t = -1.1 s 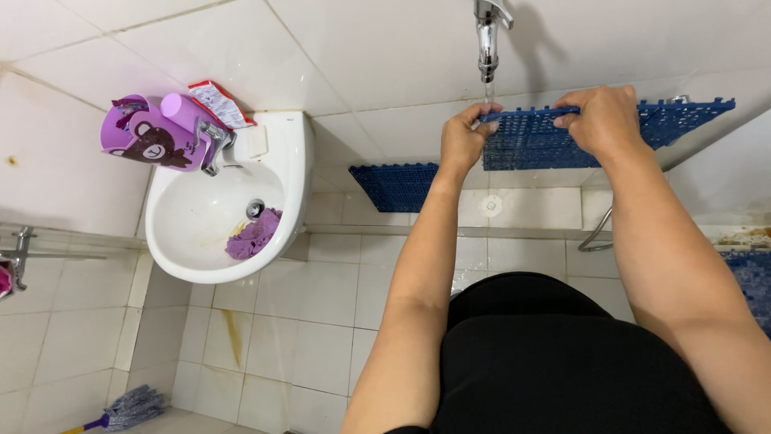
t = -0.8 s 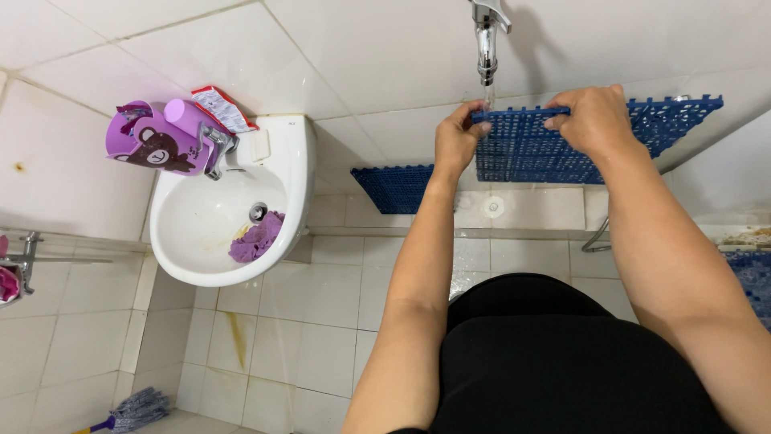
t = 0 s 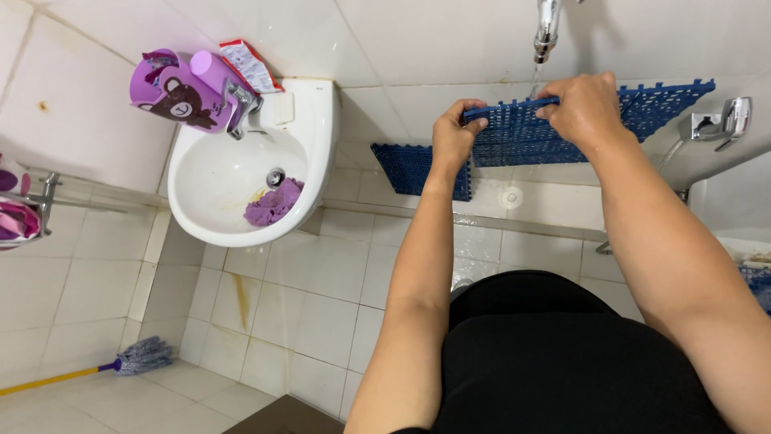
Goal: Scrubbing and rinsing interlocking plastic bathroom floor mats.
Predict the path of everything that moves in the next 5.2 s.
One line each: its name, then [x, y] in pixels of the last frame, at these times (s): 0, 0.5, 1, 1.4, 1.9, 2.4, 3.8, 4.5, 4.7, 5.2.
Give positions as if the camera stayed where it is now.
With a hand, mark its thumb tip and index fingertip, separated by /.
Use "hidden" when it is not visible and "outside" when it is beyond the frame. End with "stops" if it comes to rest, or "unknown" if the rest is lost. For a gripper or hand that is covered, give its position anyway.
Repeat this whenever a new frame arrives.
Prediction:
blue perforated plastic floor mat: [570, 128] [563, 129] [561, 135] [546, 138] [523, 150] [522, 152] [514, 142] [462, 173] [450, 175] [444, 175]
left hand: [485, 121]/[484, 107] [489, 121]/[480, 116] [482, 125]/[483, 115] [497, 122]/[503, 116] [488, 128]/[488, 123] [488, 140]/[487, 132] [488, 142]/[486, 125] [463, 165]/[462, 155] [457, 163]/[459, 151] [445, 161]/[445, 147]
right hand: [537, 113]/[543, 101] [534, 114]/[538, 101] [532, 118]/[533, 111] [512, 127]/[514, 112] [495, 128]/[498, 112] [472, 67]/[493, 103] [565, 109]/[556, 91] [501, 105]/[500, 92] [507, 85]/[501, 83] [463, 140]/[461, 131]

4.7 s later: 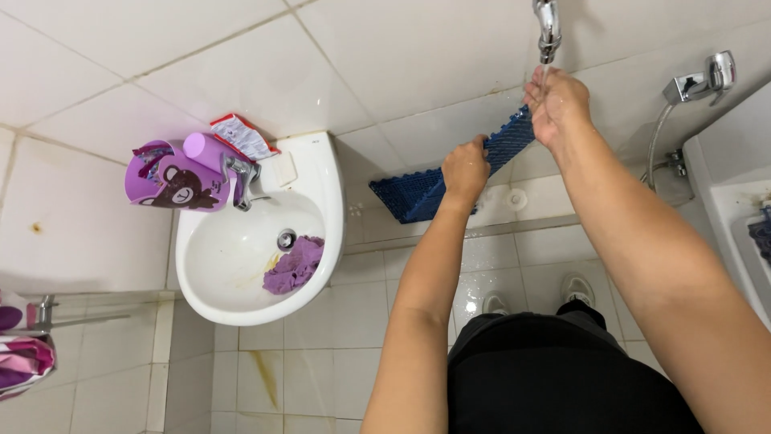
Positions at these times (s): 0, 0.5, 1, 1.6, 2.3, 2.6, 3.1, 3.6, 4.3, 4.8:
blue perforated plastic floor mat: [476, 165] [472, 167] [427, 175] [421, 192] [432, 203] [466, 201] [493, 197] [472, 189] [492, 206] [492, 206]
left hand: [484, 152]/[487, 140] [471, 150]/[473, 135] [452, 156]/[458, 146] [458, 188]/[444, 163] [420, 191]/[428, 180] [443, 188]/[445, 180] [448, 189]/[452, 175] [464, 206]/[466, 201] [441, 184]/[449, 177] [461, 190]/[456, 173]
right hand: [545, 72]/[539, 69] [494, 130]/[492, 119] [477, 157]/[478, 142] [466, 172]/[466, 164] [450, 190]/[451, 176] [472, 185]/[470, 183] [505, 186]/[503, 186] [487, 176]/[486, 162] [471, 180]/[456, 179] [474, 166]/[458, 174]

